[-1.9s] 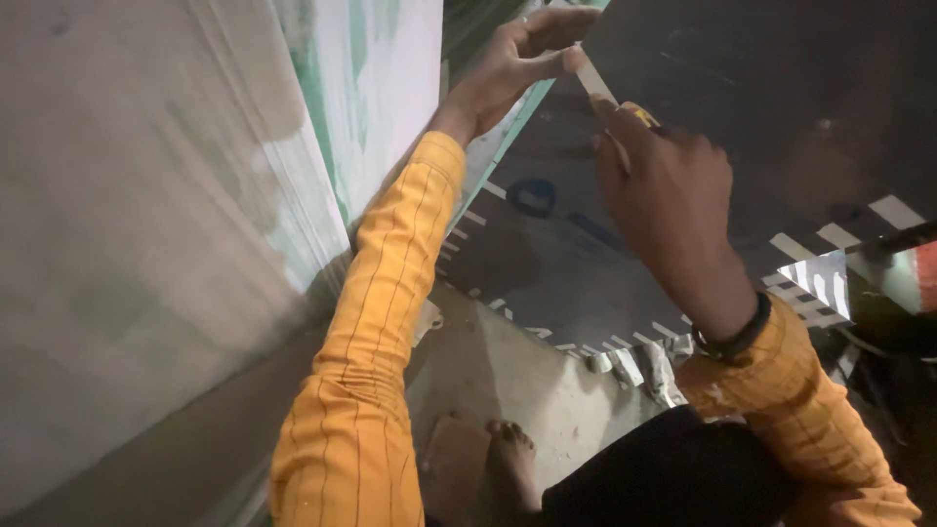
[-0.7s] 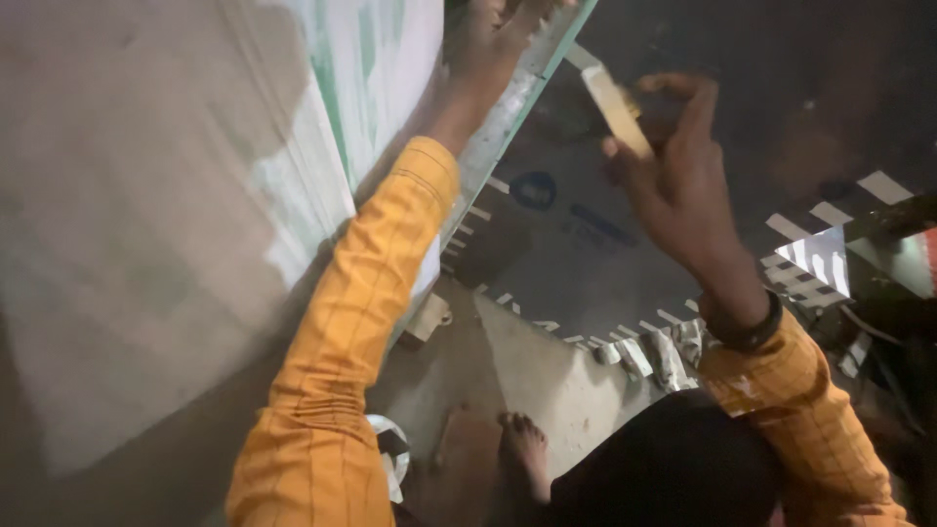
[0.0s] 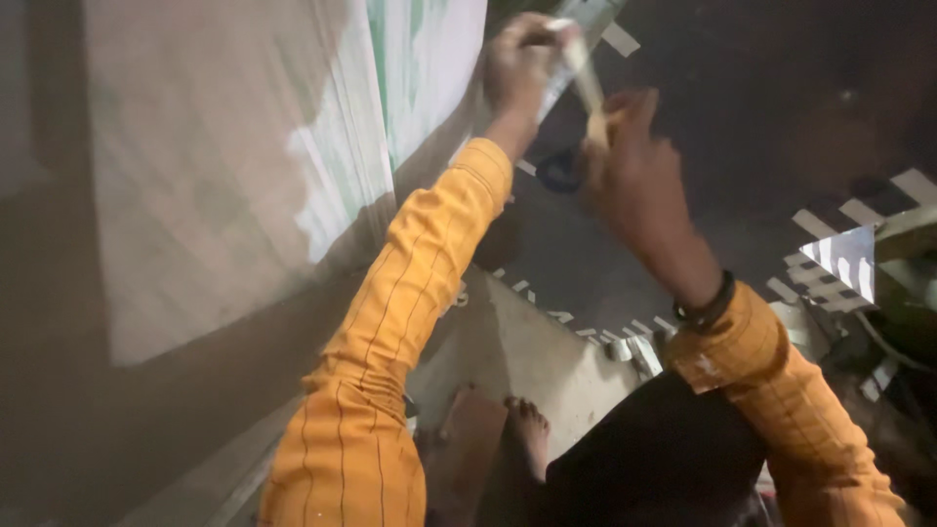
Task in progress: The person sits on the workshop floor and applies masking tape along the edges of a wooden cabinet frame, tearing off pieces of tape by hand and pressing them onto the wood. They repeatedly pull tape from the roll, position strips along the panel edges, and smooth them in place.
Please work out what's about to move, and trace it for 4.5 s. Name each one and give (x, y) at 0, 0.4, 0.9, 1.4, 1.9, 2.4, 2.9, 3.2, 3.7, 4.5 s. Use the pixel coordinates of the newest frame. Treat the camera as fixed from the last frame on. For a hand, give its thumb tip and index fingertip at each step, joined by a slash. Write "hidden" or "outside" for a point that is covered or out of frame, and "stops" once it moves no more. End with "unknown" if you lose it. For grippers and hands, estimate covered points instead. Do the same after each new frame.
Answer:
masking tape roll: (606, 132) (616, 139) (608, 135) (617, 140) (616, 144) (612, 156) (612, 190) (618, 160) (600, 142) (635, 142)
left hand: (588, 17)/(579, 23) (566, 24)/(563, 39) (601, 41)/(600, 44) (579, 59)/(599, 60) (599, 101)/(595, 52) (614, 105)/(607, 64) (603, 95)/(606, 52) (565, 87)/(550, 91) (584, 120)/(572, 118) (600, 82)/(600, 77)
right hand: (584, 139)/(611, 100) (580, 151)/(582, 117) (573, 155)/(572, 116) (584, 155)/(582, 114) (583, 158)/(588, 104) (592, 166)/(578, 160) (602, 182)/(596, 151) (606, 170)/(627, 130) (600, 147)/(623, 123) (622, 141)/(630, 120)

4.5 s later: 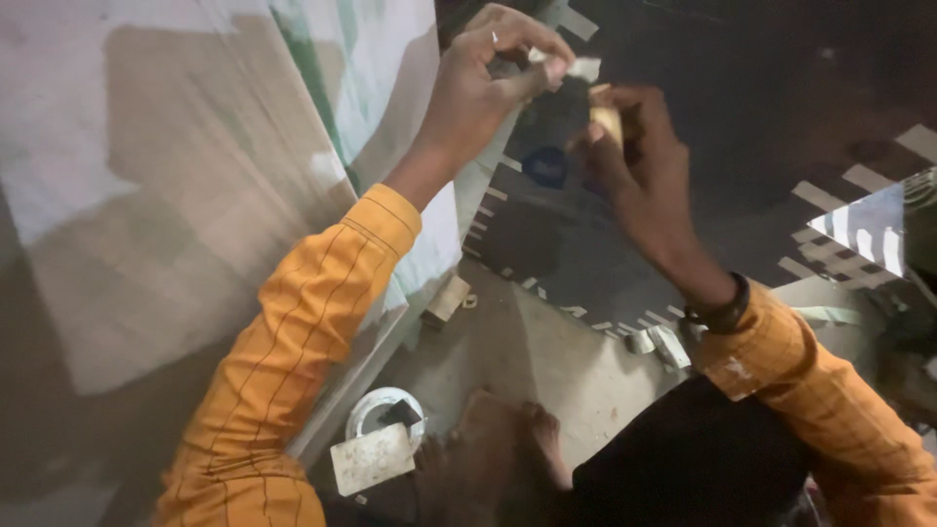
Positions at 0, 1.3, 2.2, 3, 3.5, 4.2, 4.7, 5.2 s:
masking tape roll: (606, 124) (589, 136) (598, 142) (591, 107) (576, 115) (558, 116) (575, 117) (576, 138)
left hand: (558, 65)/(559, 60) (543, 174)/(553, 162) (544, 158)/(583, 95) (565, 110)/(574, 67) (554, 101)/(563, 54) (534, 95)/(550, 63) (555, 96)/(570, 61) (561, 113)/(573, 81)
right hand: (592, 125)/(600, 101) (593, 155)/(610, 99) (628, 125)/(634, 102) (621, 123)/(663, 99) (638, 119)/(647, 111) (651, 106)/(657, 87) (633, 112)/(642, 113) (635, 135)/(647, 128)

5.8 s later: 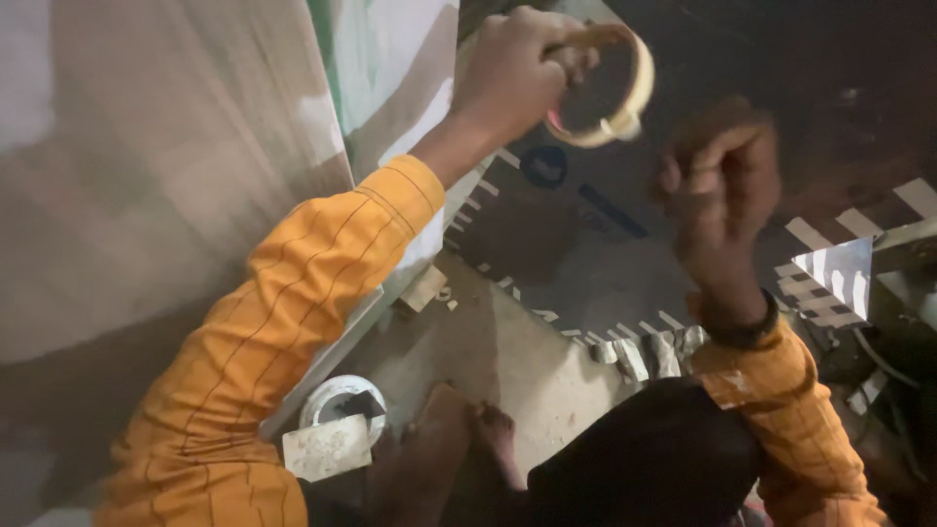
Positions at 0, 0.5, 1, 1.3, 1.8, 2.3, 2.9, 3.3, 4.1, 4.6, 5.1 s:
masking tape roll: (600, 86) (637, 116) (597, 138) (573, 144) (554, 155) (571, 156) (576, 166) (582, 173) (590, 167) (587, 178) (540, 174)
left hand: (565, 45)/(582, 46) (606, 107)/(612, 53) (592, 98)/(595, 96) (556, 95)/(556, 105) (506, 65)/(510, 69) (520, 60)/(521, 63) (559, 75)/(554, 78) (577, 63)/(566, 68) (566, 124)/(558, 79) (555, 118)/(526, 64) (521, 139)/(515, 136)
right hand: (711, 156)/(706, 151) (615, 143)/(607, 116) (588, 173)/(587, 168) (565, 169)/(573, 165) (540, 174)/(547, 165) (548, 171)/(549, 138) (561, 168)/(555, 138) (566, 166)/(558, 138) (581, 162)/(578, 137) (580, 188)/(588, 138) (526, 201)/(538, 151)

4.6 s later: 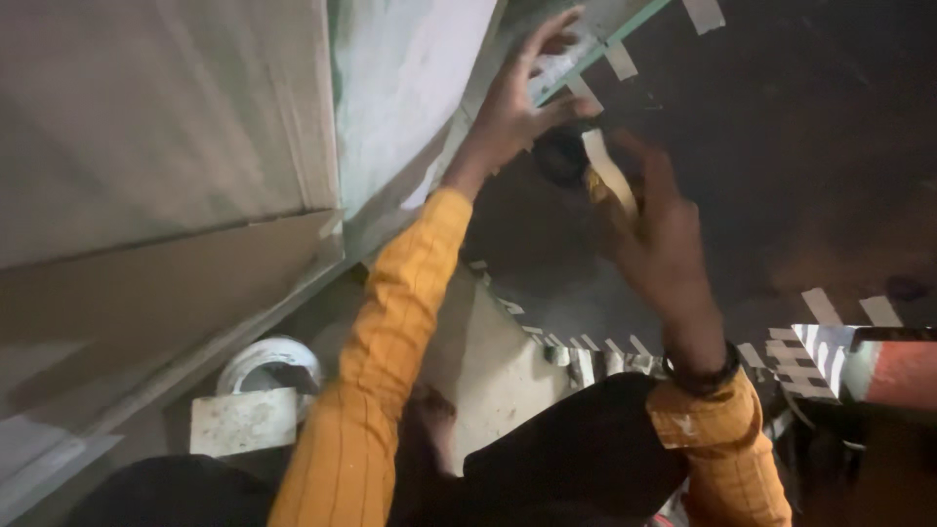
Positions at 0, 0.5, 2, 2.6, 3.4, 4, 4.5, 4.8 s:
masking tape roll: (611, 184) (562, 168) (563, 189) (567, 185) (573, 177) (609, 178) (740, 121) (757, 100)
left hand: (590, 105)/(573, 30) (544, 118)/(537, 113) (579, 76)/(570, 71) (561, 68)/(578, 77) (579, 141)/(577, 76) (584, 124)/(567, 61) (712, 86)/(705, 63) (721, 8)/outside
right hand: (600, 194)/(623, 139) (538, 194)/(568, 141) (550, 191)/(546, 153) (554, 188)/(552, 150) (570, 183)/(562, 147) (600, 195)/(615, 136) (703, 158)/(788, 79) (700, 150)/(784, 87)

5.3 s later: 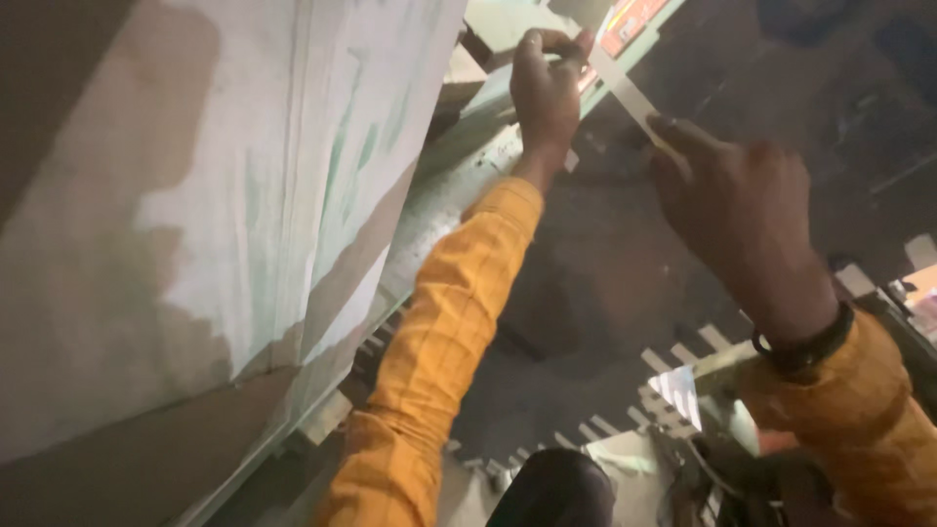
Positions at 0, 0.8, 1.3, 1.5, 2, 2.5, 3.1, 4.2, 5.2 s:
masking tape roll: (672, 151) (669, 156) (668, 158) (668, 159) (698, 178) (746, 96) (777, 84) hidden (611, 315)
left hand: (594, 17)/(573, 32) (643, 59)/(645, 62) (622, 79)/(628, 71) (635, 98)/(623, 55) (659, 90)/(641, 20) (674, 10)/(672, 4) outside (679, 3)/(685, 16) (697, 35)/(669, 19)
right hand: (655, 158)/(654, 127) (688, 150)/(668, 123) (679, 153)/(660, 121) (682, 172)/(666, 130) (687, 199)/(700, 134) (713, 119)/(765, 60) (751, 73)/(738, 45) (731, 93)/(730, 40) (609, 335)/(589, 282)

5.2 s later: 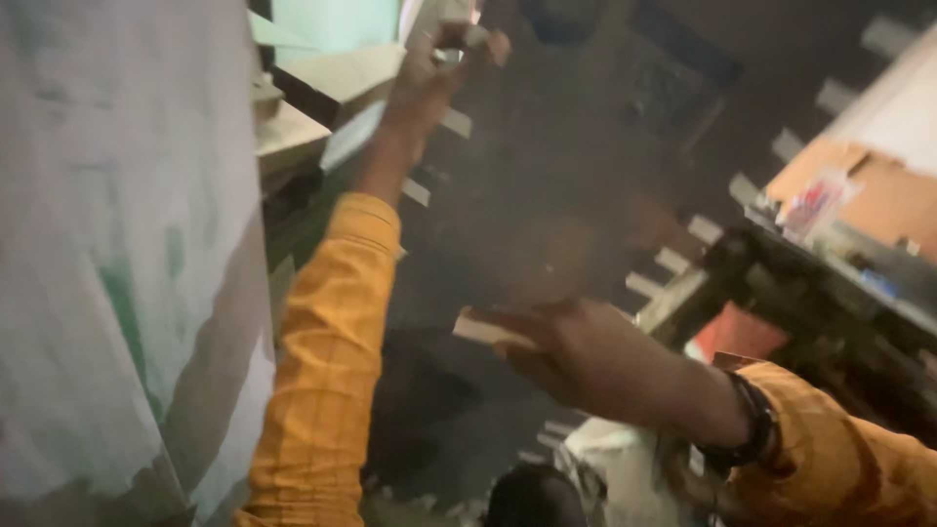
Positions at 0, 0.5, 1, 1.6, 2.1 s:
masking tape roll: (498, 334) (433, 466) (517, 322) (556, 118) (562, 56)
right hand: (501, 355)/(468, 308) (430, 488)/(428, 418) (515, 345)/(542, 289) (537, 134)/(602, 59) (533, 76)/(593, 2)

